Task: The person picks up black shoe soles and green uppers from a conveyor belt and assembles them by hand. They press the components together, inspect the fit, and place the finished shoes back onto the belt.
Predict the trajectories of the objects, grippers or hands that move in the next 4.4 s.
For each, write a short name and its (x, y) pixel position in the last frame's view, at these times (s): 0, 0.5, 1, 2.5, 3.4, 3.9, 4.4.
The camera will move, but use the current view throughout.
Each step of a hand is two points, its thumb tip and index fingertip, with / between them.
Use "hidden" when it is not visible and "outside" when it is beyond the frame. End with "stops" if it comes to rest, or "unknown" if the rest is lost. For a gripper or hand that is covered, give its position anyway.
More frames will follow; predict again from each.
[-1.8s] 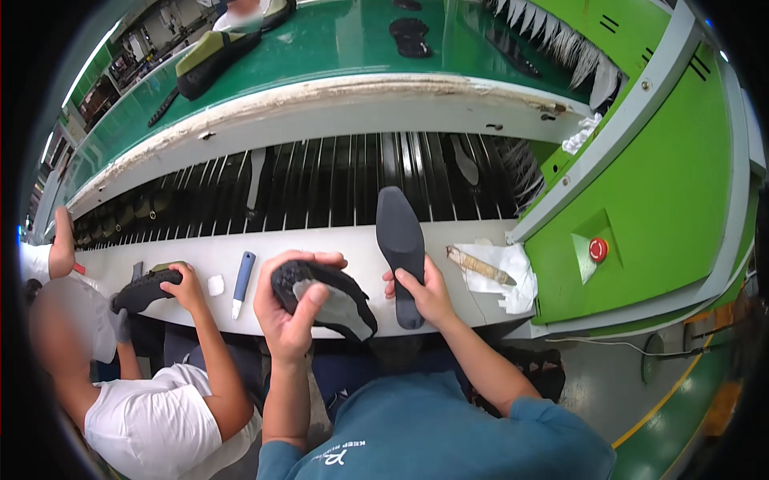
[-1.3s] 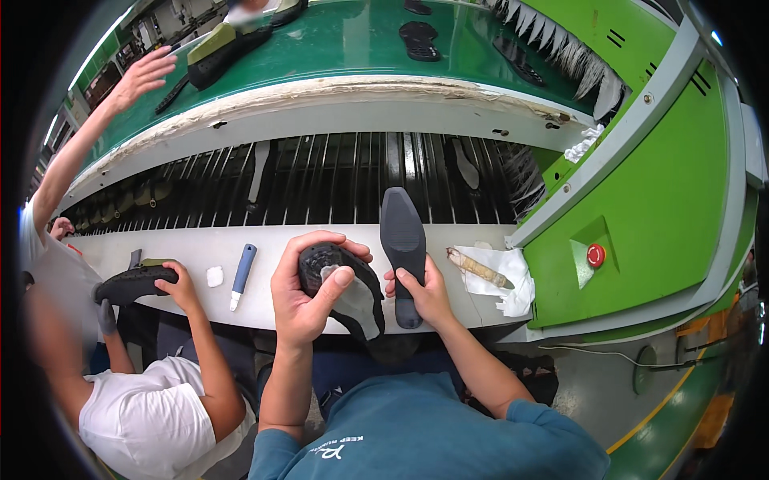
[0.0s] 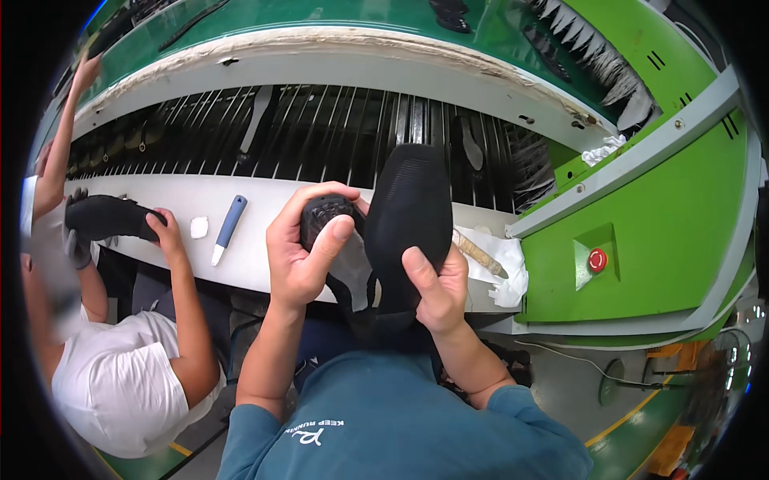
black shoe sole: (406, 240) (375, 266) (342, 285) (342, 287) (349, 289) (347, 310) (346, 308)
green and black shoe upper: (342, 258) (322, 250) (325, 258) (328, 261) (334, 265) (332, 284) (332, 282)
left hand: (352, 220)/(350, 189) (290, 221)/(337, 193) (222, 234)/(340, 204) (314, 252)/(342, 211) (321, 250)/(349, 212) (334, 265)/(350, 230) (341, 256)/(353, 223)
right hand: (406, 252)/(394, 223) (386, 263)/(375, 247) (356, 278)/(360, 289) (357, 285)/(363, 294) (363, 287)/(368, 296) (363, 300)/(370, 306) (361, 295)/(370, 301)

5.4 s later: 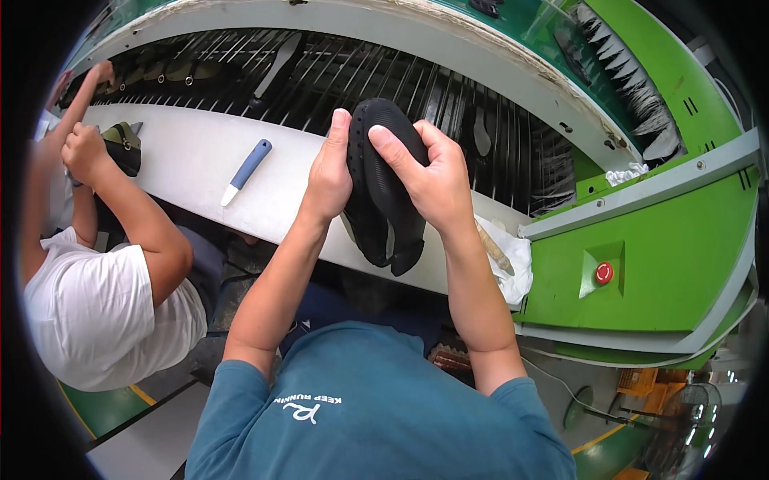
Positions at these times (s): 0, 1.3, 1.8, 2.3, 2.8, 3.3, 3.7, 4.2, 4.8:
black shoe sole: (394, 186) (370, 267) (333, 287) (333, 286) (328, 282) (338, 296) (347, 301) (394, 281) (418, 273)
green and black shoe upper: (367, 192) (371, 240) (341, 256) (342, 256) (332, 257) (339, 261) (347, 264) (369, 248) (396, 255)
left hand: (333, 112)/(385, 121) (333, 237)/(357, 204) (301, 275)/(314, 231) (311, 276)/(311, 238) (341, 288)/(315, 241) (331, 280)/(309, 244) (331, 276)/(313, 253) (408, 261)/(393, 218) (412, 263)/(422, 231)
right hand: (376, 135)/(393, 154) (378, 258)/(398, 250) (341, 281)/(372, 269) (336, 280)/(369, 267) (337, 287)/(368, 275) (336, 283)/(367, 271) (339, 286)/(386, 281) (406, 270)/(414, 271) (424, 273)/(427, 271)

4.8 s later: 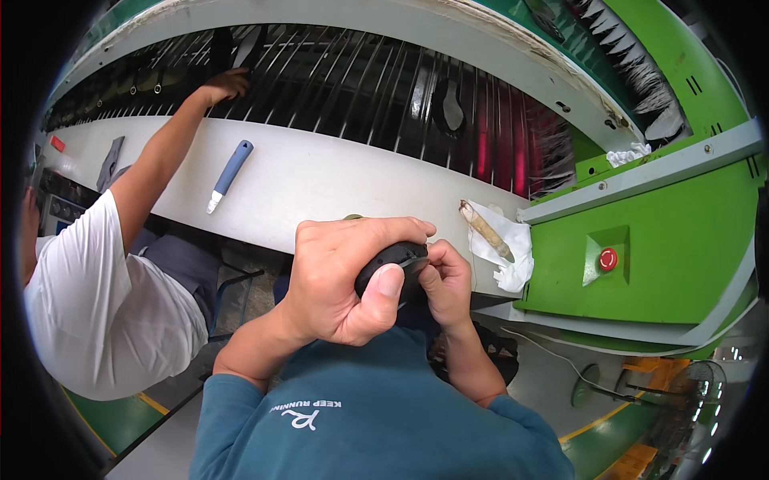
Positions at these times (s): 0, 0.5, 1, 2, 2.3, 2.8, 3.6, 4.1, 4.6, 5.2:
black shoe sole: (411, 276) (407, 293) (392, 302) (391, 228) (394, 199) (412, 253) (361, 304) (365, 304) (367, 307) (358, 322)
green and black shoe upper: (384, 258) (389, 275) (375, 294) (374, 196) (346, 172) (351, 199) (344, 270) (350, 273) (355, 269) (345, 279)
left hand: (401, 274)/(411, 232) (390, 305)/(415, 246) (387, 311)/(407, 265) (311, 257)/(307, 229) (352, 153)/(329, 122) (385, 202)/(359, 137) (319, 209)/(365, 209) (302, 202)/(382, 217) (355, 273)/(374, 213) (342, 289)/(348, 227)
right hand: (418, 272)/(421, 268) (418, 276)/(422, 271) (409, 287)/(417, 279) (399, 205)/(416, 180) (358, 203)/(399, 174) (378, 238)/(403, 243) (370, 272)/(384, 246) (380, 270)/(401, 248) (379, 277)/(401, 254) (355, 305)/(373, 279)

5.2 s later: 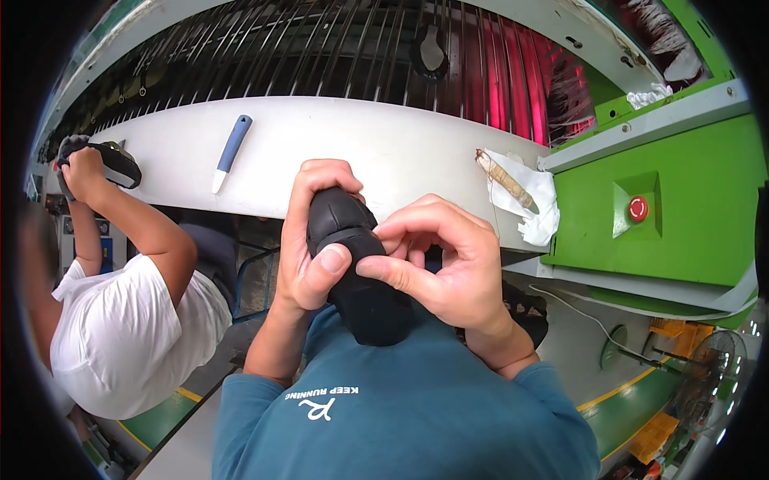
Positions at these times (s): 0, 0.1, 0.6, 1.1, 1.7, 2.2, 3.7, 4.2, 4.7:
black shoe sole: (368, 288) (369, 286) (380, 290) (378, 299) (345, 199) (343, 225) (355, 199) (373, 192) (368, 160)
green and black shoe upper: (348, 240) (348, 238) (361, 240) (351, 246) (324, 179) (325, 199) (346, 174) (368, 167) (352, 152)
left hand: (343, 252)/(349, 183) (345, 249)/(354, 181) (376, 260)/(374, 193) (369, 267)/(364, 207) (293, 218)/(274, 165) (306, 244)/(285, 203) (328, 190)/(303, 172) (321, 186)/(301, 168) (372, 224)/(325, 170)
right hand: (363, 269)/(381, 237) (365, 263)/(380, 230) (374, 257)/(396, 225) (371, 271)/(391, 235) (325, 197)/(329, 179) (319, 229)/(323, 216) (371, 187)/(380, 161) (415, 152)/(411, 139) (382, 190)/(382, 177)

